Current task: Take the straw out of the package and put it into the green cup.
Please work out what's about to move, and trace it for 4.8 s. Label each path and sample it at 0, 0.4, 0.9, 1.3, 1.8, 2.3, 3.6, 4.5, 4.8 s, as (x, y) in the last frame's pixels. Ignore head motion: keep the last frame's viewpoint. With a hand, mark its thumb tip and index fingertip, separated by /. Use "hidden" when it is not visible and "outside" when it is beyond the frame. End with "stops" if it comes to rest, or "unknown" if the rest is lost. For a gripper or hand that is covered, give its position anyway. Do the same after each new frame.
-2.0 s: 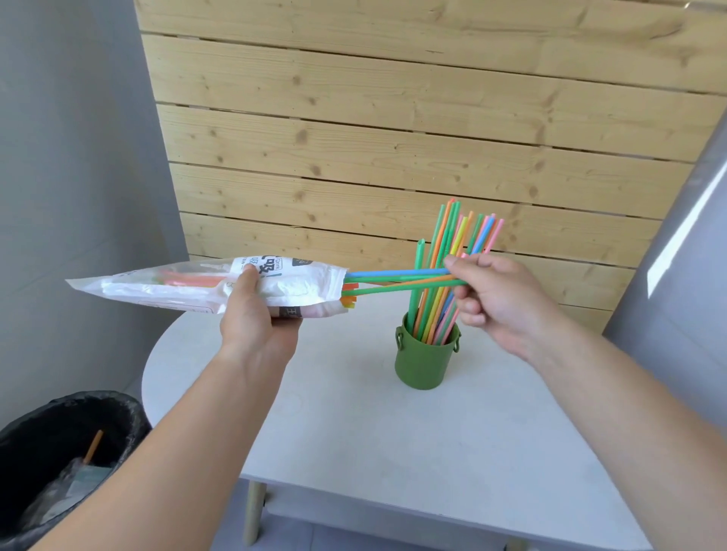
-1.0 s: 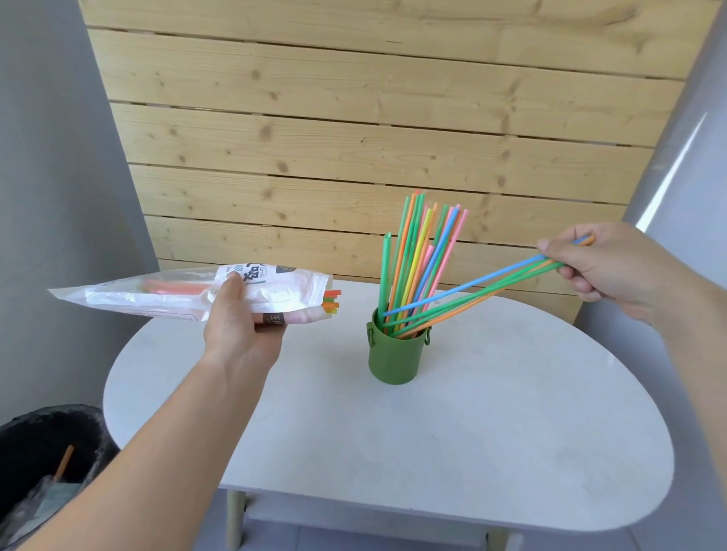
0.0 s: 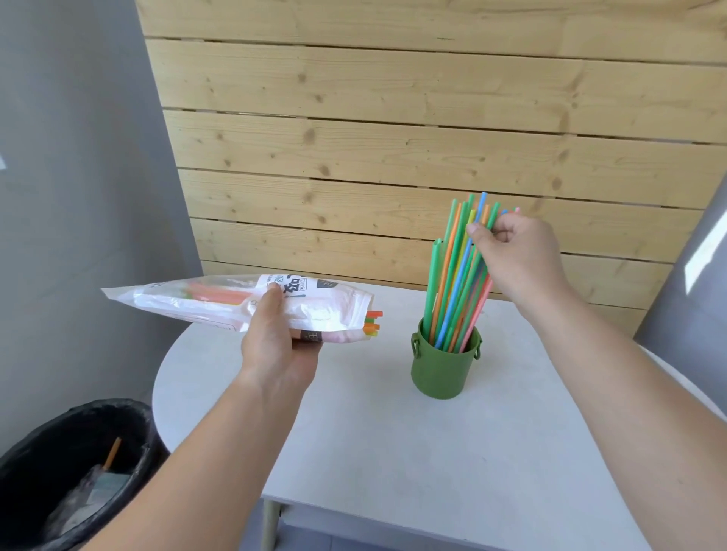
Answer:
clear and white plastic straw package: (248, 304) (249, 301) (243, 248) (243, 252) (251, 297) (249, 297) (247, 293) (230, 295) (214, 300)
bunch of yellow, orange, green and pink straws: hidden hidden hidden (304, 270) (309, 300) (324, 299) (326, 299) (369, 289) (402, 278)
left hand: (287, 283)/(293, 283) (290, 278)/(295, 280) (305, 241)/(308, 242) (305, 247)/(305, 246) (299, 276)/(302, 277) (296, 277)/(299, 278) (293, 277)/(296, 276) (279, 274)/(282, 273) (265, 277)/(271, 275)
right hand: (470, 223)/(476, 245) (494, 207)/(508, 232) (427, 292)/(397, 331) (413, 306)/(405, 332) (403, 286)/(404, 313) (424, 274)/(428, 311) (415, 279)/(417, 312) (447, 257)/(453, 286) (486, 241)/(495, 269)

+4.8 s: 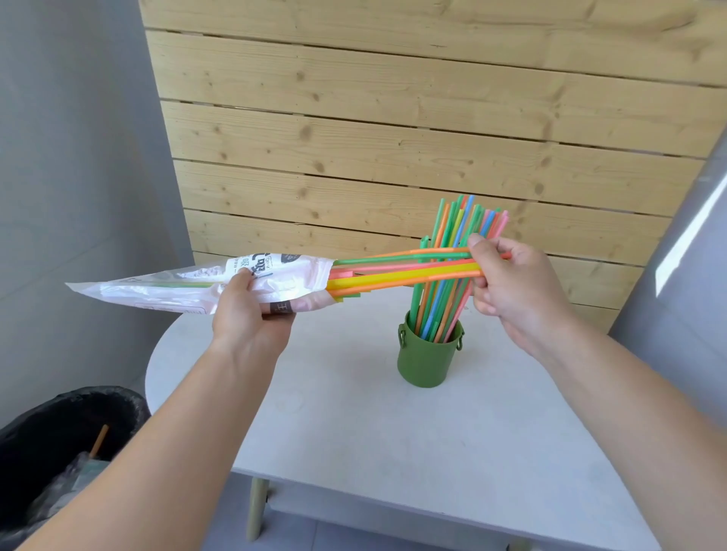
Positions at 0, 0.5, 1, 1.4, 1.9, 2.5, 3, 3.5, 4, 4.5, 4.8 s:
clear and white plastic straw package: (210, 287) (210, 290) (230, 291) (234, 290) (254, 291) (258, 292) (245, 294) (246, 292) (243, 288) stops
bunch of yellow, orange, green and pink straws: (392, 270) (476, 262) (526, 279) (540, 281) (566, 301) (539, 296) (481, 281) (480, 286) (488, 316) stops
red straw: hidden (360, 272) (457, 444) stops
left hand: (260, 267)/(266, 265) (256, 269)/(264, 269) (273, 273)/(281, 275) (278, 272)/(287, 271) (298, 276)/(304, 274) (302, 278)/(304, 278) (289, 280)/(290, 283) (289, 278)/(290, 280) (290, 274)/(289, 277) stops
right hand: (471, 238)/(477, 264) (551, 229)/(561, 257) (591, 250)/(602, 275) (616, 245)/(623, 265) (608, 243)/(620, 269) (549, 224)/(566, 250) (480, 211)/(507, 200) (471, 218)/(511, 193) (501, 233)/(548, 189) (491, 282)/(506, 251) (491, 281)/(517, 236)

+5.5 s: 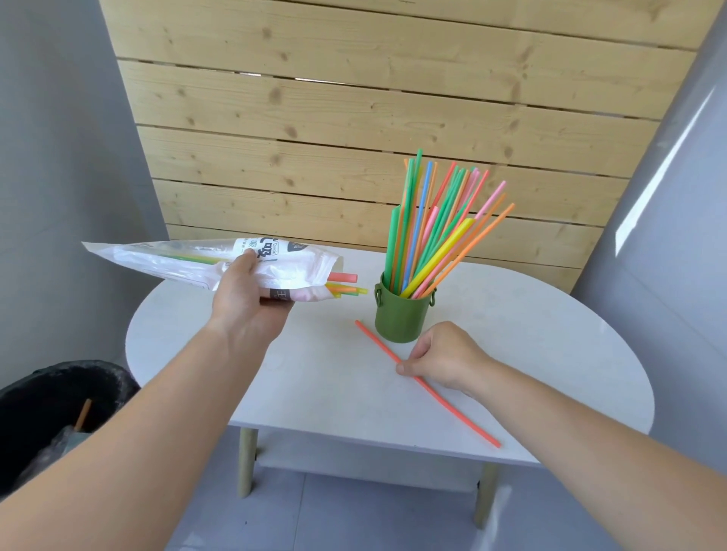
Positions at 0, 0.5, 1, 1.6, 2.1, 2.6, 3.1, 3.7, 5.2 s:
clear and white plastic straw package: (222, 265) (205, 257) (219, 260) (225, 260) (225, 256) (228, 226) (221, 248) (206, 258) (227, 261)
red straw: (426, 386) (426, 334) (467, 203) (444, 240) hidden hidden hidden hidden hidden
bunch of pink, yellow and orange straws: hidden hidden hidden hidden hidden (279, 238) (322, 256) (373, 227) (500, 247)
left hand: (266, 250)/(271, 250) (252, 242)/(255, 244) (263, 246)/(268, 247) (270, 246)/(274, 248) (267, 238)/(274, 240) (283, 220)/(286, 220) (267, 231)/(274, 233) (252, 239)/(261, 236) (271, 242)/(277, 241)
right hand: (393, 367)/(410, 370) (403, 316)/(408, 316) (457, 209)/(457, 210) (448, 213)/(450, 219) (422, 210)/(421, 242) (374, 264)/(371, 279) (393, 245)/(393, 265) (438, 196)/(433, 217) (562, 199)/(563, 221)

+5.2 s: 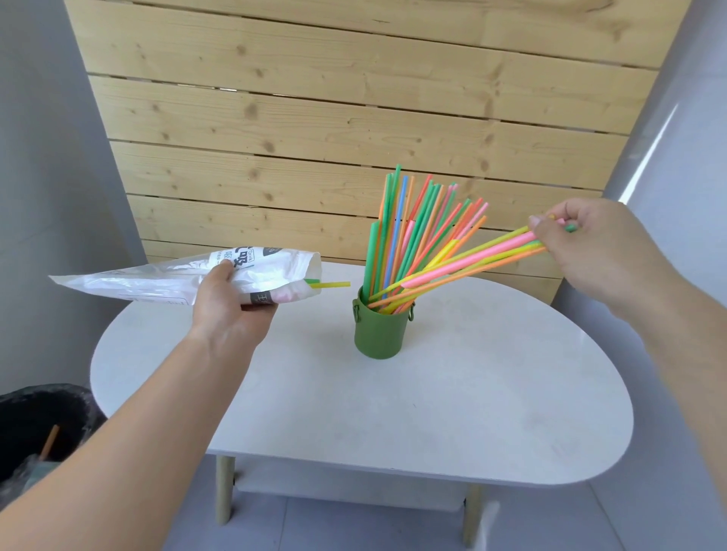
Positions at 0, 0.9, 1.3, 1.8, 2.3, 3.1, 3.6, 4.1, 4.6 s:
clear and white plastic straw package: (197, 279) (187, 281) (189, 280) (188, 276) (190, 275) (209, 209) (191, 188) (200, 234) (189, 254)
bunch of pink, yellow and orange straws: (471, 262) (403, 260) (404, 260) (401, 260) (404, 250) stops
bunch of purple, green and yellow straws: hidden hidden hidden hidden hidden (253, 237) (255, 221) (262, 258) (286, 270)
left hand: (244, 260)/(250, 258) (232, 262)/(240, 263) (234, 262)/(242, 261) (233, 259)/(240, 260) (236, 257)/(243, 256) (275, 220)/(276, 215) (278, 211)/(282, 197) (254, 227)/(266, 221) (243, 236)/(251, 233)
right hand: (531, 214)/(533, 236) (425, 207)/(445, 207) (414, 218)/(434, 193) (418, 220)/(438, 196) (437, 181)/(448, 184) (378, 273)/(345, 299) (362, 280)/(343, 301) (347, 281)/(343, 293) (362, 263)/(363, 276)

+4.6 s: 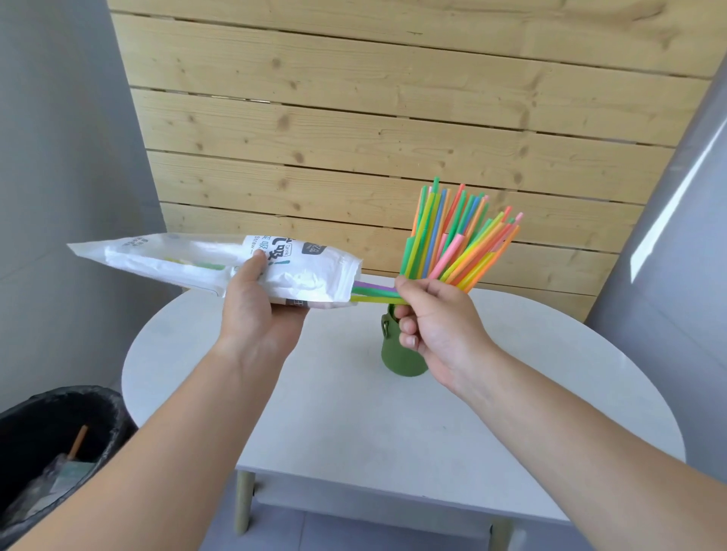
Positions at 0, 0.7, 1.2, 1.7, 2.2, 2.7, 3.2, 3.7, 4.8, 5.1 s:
clear and white plastic straw package: (224, 266) (212, 269) (202, 273) (210, 278) (220, 277) (215, 279) (216, 278) (216, 278) (227, 275) (220, 244)
bunch of purple, green and yellow straws: (318, 284) (355, 280) (428, 259) (523, 261) (488, 280) (448, 282) (441, 277) (435, 281) (441, 278) (441, 278)
left hand: (276, 249)/(284, 246) (261, 251)/(272, 245) (247, 255)/(255, 249) (256, 260)/(264, 257) (265, 261)/(273, 256) (257, 263)/(268, 257) (260, 261)/(269, 257) (258, 259)/(266, 254) (268, 256)/(275, 251) (278, 238)/(284, 231)
right hand: (395, 279)/(397, 293) (411, 267)/(413, 278) (489, 232)/(496, 242) (586, 224)/(595, 235) (516, 245)/(527, 249) (470, 242)/(476, 244) (461, 228)/(463, 239) (437, 241)/(444, 265) (437, 301)/(467, 335) (428, 276)/(376, 333)

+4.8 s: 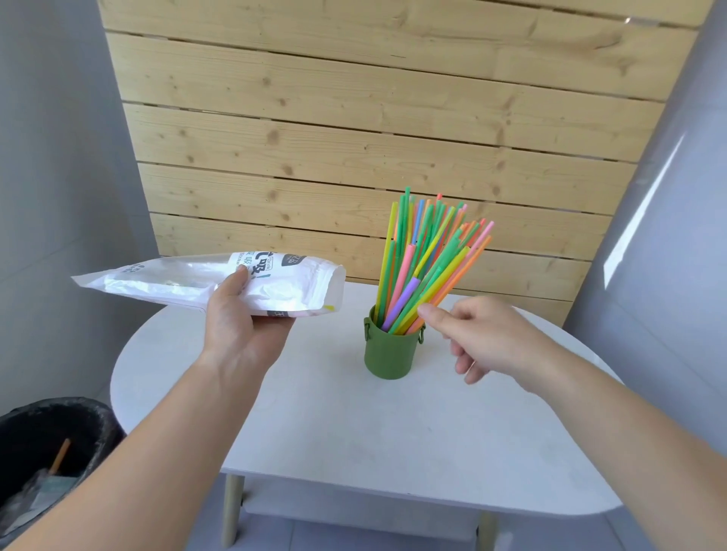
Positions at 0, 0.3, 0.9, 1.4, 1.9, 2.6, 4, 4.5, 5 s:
clear and white plastic straw package: (218, 283) (212, 253) (229, 203) (222, 183) (198, 163) (199, 162) (260, 192) (195, 156) (146, 188)
bunch of pink, purple and yellow straws: hidden (221, 267) (248, 230) (254, 237) (242, 232) (243, 234) (277, 246) (279, 273) (310, 291)
left hand: (258, 264)/(265, 260) (268, 248)/(274, 241) (304, 255)/(313, 244) (309, 255)/(315, 229) (298, 240)/(299, 208) (298, 245)/(307, 213) (332, 273)/(336, 254) (305, 249)/(310, 220) (254, 231)/(257, 212)
right hand: (419, 306)/(448, 338) (411, 282)/(362, 337) (364, 298)/(324, 312) (363, 303)/(324, 323) (361, 302)/(329, 328) (358, 295)/(336, 319) (364, 300)/(311, 326) (345, 311)/(322, 328) (352, 300)/(352, 303)

